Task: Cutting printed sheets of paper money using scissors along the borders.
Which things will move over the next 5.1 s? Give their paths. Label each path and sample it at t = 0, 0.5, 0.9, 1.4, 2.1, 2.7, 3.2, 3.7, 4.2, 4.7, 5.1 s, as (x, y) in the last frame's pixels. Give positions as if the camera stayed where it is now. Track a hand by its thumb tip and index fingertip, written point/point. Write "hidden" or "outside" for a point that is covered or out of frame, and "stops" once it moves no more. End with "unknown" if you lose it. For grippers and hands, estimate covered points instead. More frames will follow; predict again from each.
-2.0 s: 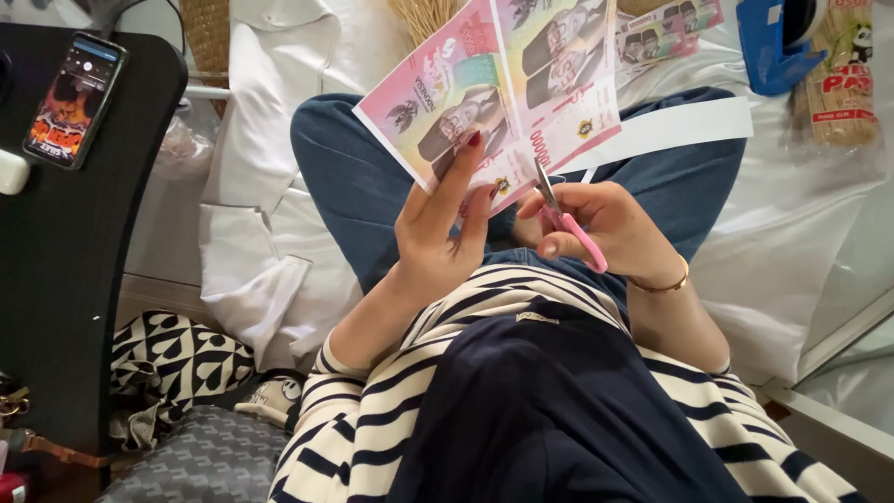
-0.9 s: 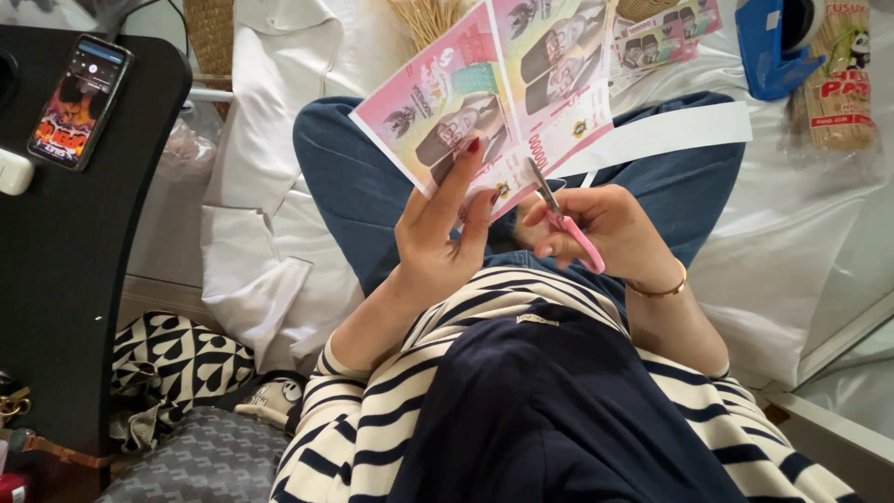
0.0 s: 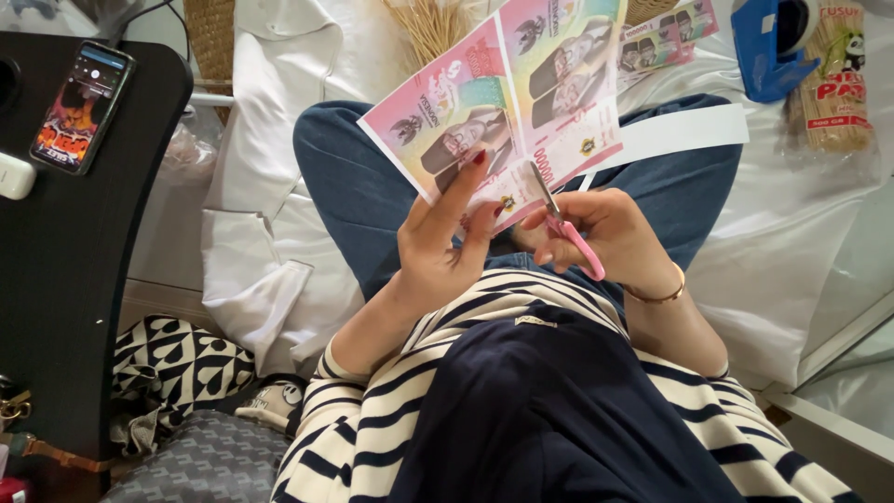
pink printed banknote sheet: (455, 133) (462, 135) (464, 139) (470, 139) (473, 141) (472, 142) (471, 146) (476, 149) (481, 155) (487, 162) (486, 161)
pink printed banknote: (568, 77) (575, 78) (580, 80) (585, 81) (592, 83) (589, 87) (584, 92) (587, 95) stops
left hand: (493, 208)/(480, 168) (497, 213)/(485, 174) (499, 218)/(487, 180) (507, 219)/(496, 182) (504, 225)/(494, 188) (506, 228)/(494, 190) (505, 230)/(492, 191) (508, 229)/(497, 188) (507, 236)/(499, 195) stops
right hand: (535, 259)/(528, 225) (536, 259)/(530, 230) (533, 263)/(541, 241) (534, 265)/(552, 247) (539, 264)/(545, 237) (539, 264)/(543, 229) (540, 266)/(538, 227) (540, 266)/(537, 227) (533, 262)/(542, 229) stops

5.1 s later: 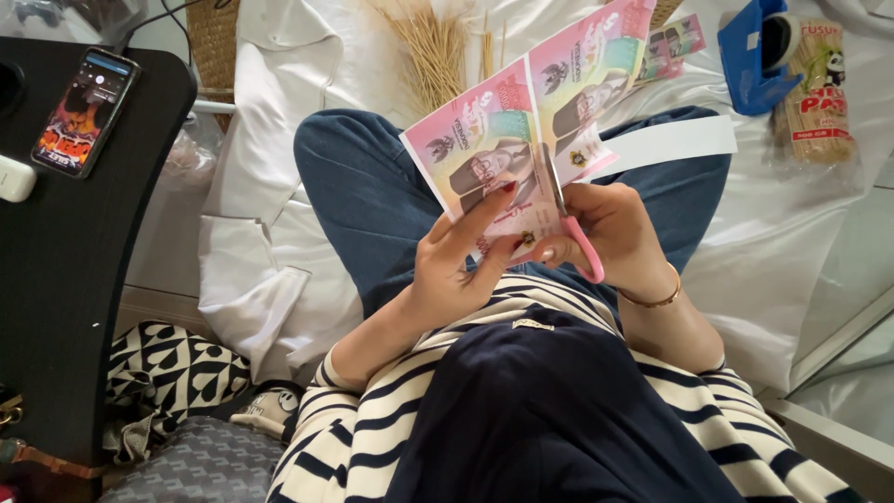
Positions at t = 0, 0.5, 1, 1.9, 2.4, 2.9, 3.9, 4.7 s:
pink printed banknote sheet: (487, 162) (494, 171) (495, 169) (497, 174) (481, 197) (489, 207) (499, 217) (506, 220)
pink printed banknote: (590, 102) (594, 105) (593, 104) (592, 105) (567, 130) (566, 137) (571, 139) (581, 135)
left hand: (511, 235)/(506, 195) (517, 239)/(516, 202) (515, 240)/(515, 201) (518, 244)/(518, 204) (487, 207)/(480, 161) (484, 200)/(475, 162) (496, 211)/(489, 174) (504, 217)/(498, 182)
right hand: (531, 261)/(545, 234) (529, 255)/(545, 230) (536, 250)/(552, 234) (529, 243)/(549, 223) (514, 257)/(533, 235) (517, 260)/(532, 235) (517, 262)/(527, 232) (517, 260)/(528, 228)

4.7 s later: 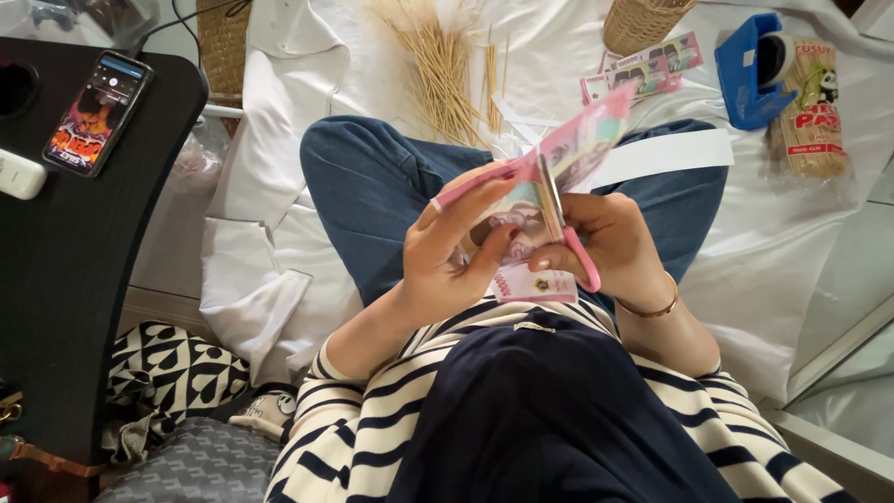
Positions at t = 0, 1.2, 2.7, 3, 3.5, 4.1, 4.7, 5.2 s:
pink-handled scissors: (564, 226) (569, 221) (592, 147) (558, 222) (542, 231) stops
pink printed banknote sheet: (513, 224) (522, 238) (497, 148) (460, 170) (458, 181) (455, 175) (443, 164) (438, 161)
pink printed banknote: (587, 142) (593, 148) (630, 216) stops
left hand: (510, 221)/(506, 186) (519, 231)/(520, 195) (519, 203)/(518, 195) (485, 182)/(487, 196) (479, 186)/(470, 182) (486, 200)/(472, 176) (481, 201)/(471, 176) (478, 198)/(471, 174)
right hand: (522, 264)/(532, 233) (529, 264)/(542, 231) (543, 162)/(555, 120) (523, 259)/(523, 213) (513, 268)/(504, 223) (512, 264)/(503, 224) (514, 265)/(507, 232) (516, 259)/(513, 234)

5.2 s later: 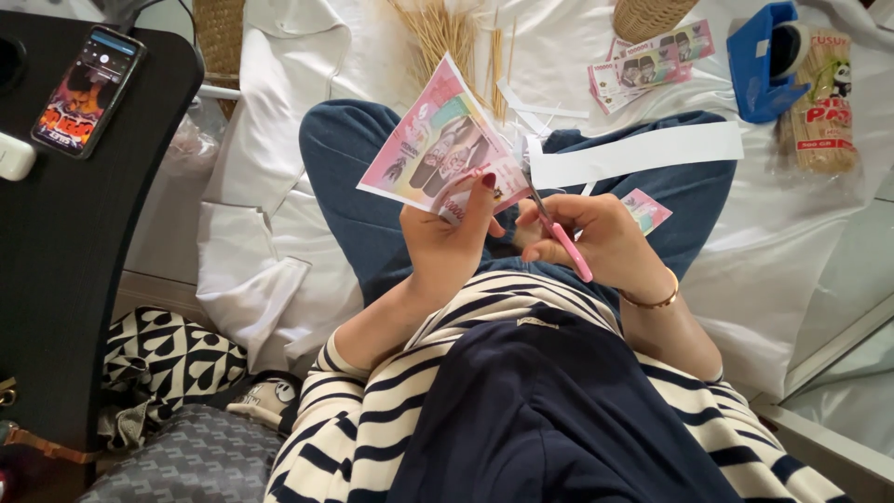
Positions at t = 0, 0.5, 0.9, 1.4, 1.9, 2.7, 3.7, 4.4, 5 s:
pink printed banknote sheet: (444, 151) (443, 147) (443, 143) (447, 140) (452, 143) (465, 149) (471, 152) (481, 160) (480, 160)
left hand: (485, 191)/(477, 165) (482, 191)/(477, 167) (483, 193)/(470, 158) (488, 193)/(480, 167) (492, 196)/(480, 166) (501, 196)/(495, 171) (505, 198)/(502, 183) (517, 199)/(516, 199) (516, 199)/(515, 203)

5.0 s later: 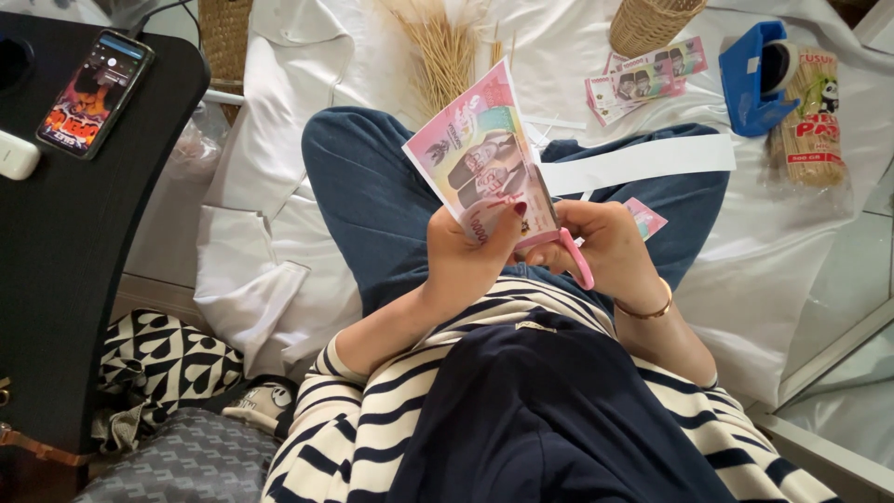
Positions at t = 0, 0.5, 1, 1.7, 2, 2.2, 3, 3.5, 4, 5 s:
pink printed banknote sheet: (483, 165) (484, 157) (483, 187) (488, 194) (488, 193) (488, 193) (491, 198) (502, 206) (512, 214) (504, 215)
left hand: (518, 204)/(516, 207) (518, 210)/(508, 198) (500, 192)/(497, 180) (504, 199)/(502, 190) (505, 199)/(501, 190) (504, 199)/(502, 190) (508, 205)/(505, 204) (513, 212)/(511, 215) (527, 216)/(514, 229) (514, 205)/(507, 200)

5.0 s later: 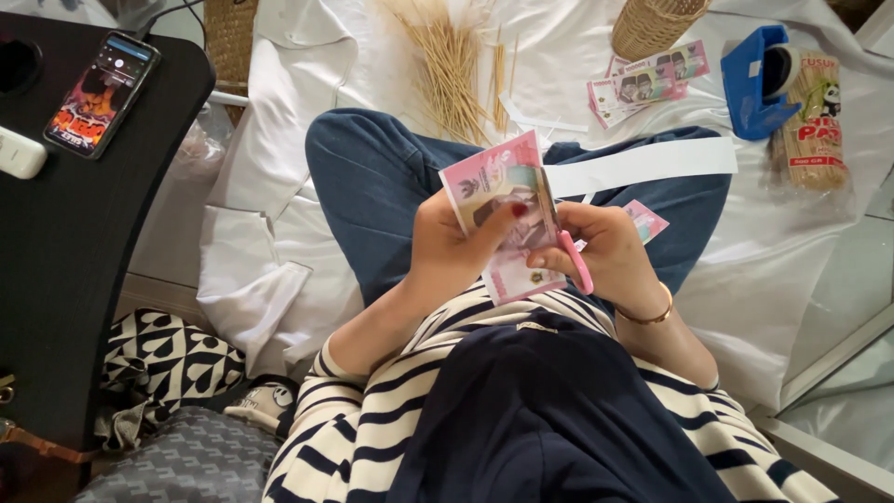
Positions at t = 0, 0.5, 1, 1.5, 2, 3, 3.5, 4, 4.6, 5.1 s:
pink printed banknote sheet: (506, 217) (512, 223) (511, 224) (513, 223) (517, 225) (523, 233) (523, 237) (522, 239) (526, 246) (524, 250)
left hand: (516, 206)/(509, 201) (509, 205)/(510, 193) (508, 204)/(510, 192) (508, 203)/(508, 191) (513, 207)/(511, 198) (523, 214)/(520, 205) (511, 201)/(513, 211) (512, 199)/(514, 218) (518, 205)/(518, 221) (519, 210)/(514, 232)

